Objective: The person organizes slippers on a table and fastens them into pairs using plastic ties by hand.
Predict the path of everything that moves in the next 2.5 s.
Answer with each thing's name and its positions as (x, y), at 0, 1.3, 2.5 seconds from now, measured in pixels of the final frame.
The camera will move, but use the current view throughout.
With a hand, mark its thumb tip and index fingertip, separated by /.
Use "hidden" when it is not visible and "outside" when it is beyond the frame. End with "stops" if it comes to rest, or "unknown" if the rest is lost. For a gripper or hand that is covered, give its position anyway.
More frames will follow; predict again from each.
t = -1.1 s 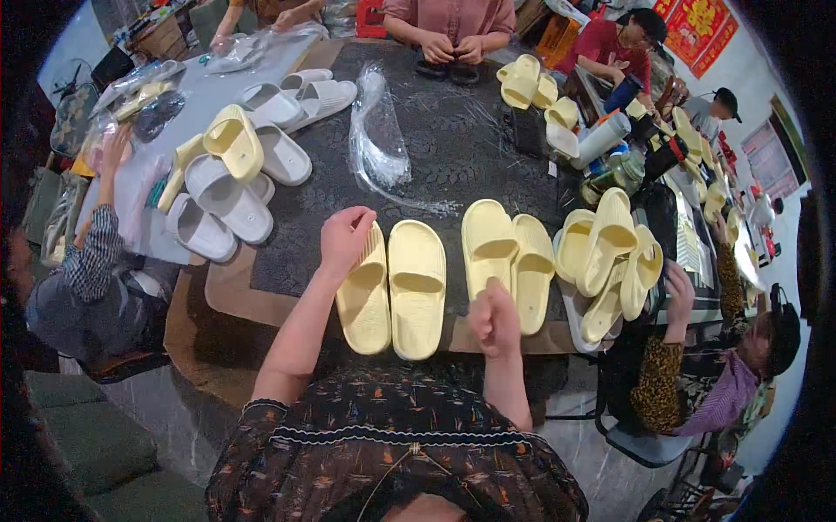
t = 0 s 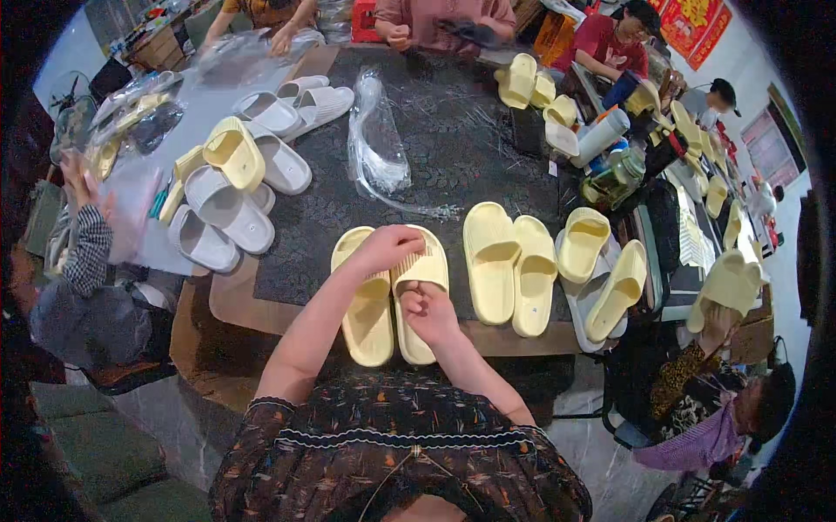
thin clear plastic tie: (421, 265) (394, 210) (400, 219)
left hand: (421, 244)/(420, 246) (386, 208)/(390, 201) (394, 218)/(395, 215)
right hand: (417, 276)/(413, 278) (404, 223)/(405, 224) (405, 225)/(406, 224)

